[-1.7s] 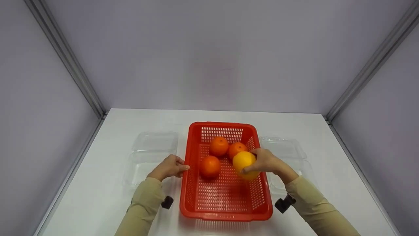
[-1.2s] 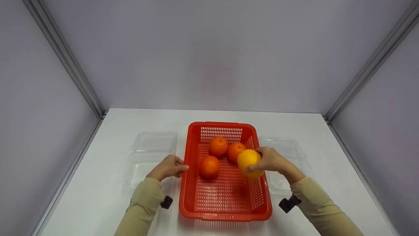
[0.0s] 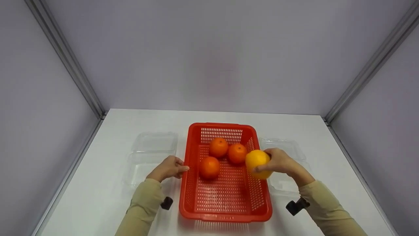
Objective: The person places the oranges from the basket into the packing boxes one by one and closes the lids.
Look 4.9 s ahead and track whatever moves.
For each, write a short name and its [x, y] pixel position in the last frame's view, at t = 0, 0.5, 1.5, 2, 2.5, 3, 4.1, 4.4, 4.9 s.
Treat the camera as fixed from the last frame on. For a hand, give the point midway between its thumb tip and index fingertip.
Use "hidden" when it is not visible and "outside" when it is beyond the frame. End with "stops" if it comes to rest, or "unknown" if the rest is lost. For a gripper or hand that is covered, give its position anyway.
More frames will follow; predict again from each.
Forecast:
yellow-colored orange: [259, 165] [263, 165] [270, 166] [274, 166] [277, 167] [281, 170] [285, 172] stops
right hand: [256, 163] [260, 163] [266, 164] [270, 164] [275, 165] [277, 168] [281, 171] stops

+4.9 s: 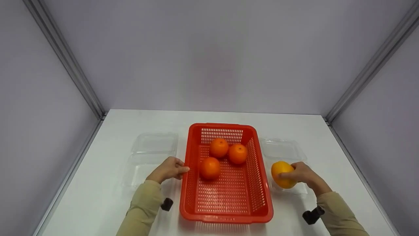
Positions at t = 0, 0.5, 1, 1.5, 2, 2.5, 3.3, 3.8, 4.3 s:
right hand: [281, 174] [281, 174] [281, 176] [281, 177] [280, 178] [278, 176] [277, 167] stops

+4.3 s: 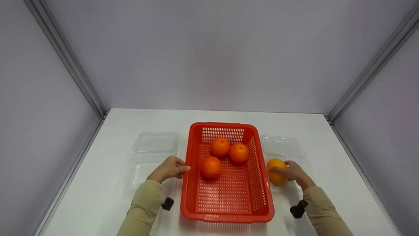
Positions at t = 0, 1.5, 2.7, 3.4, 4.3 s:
right hand: [277, 165] [285, 159] [278, 155] [273, 152] [268, 149]

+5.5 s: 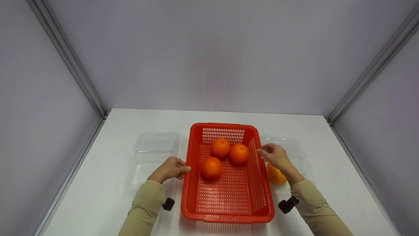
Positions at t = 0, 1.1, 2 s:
right hand: [259, 148] [252, 149] [244, 150]

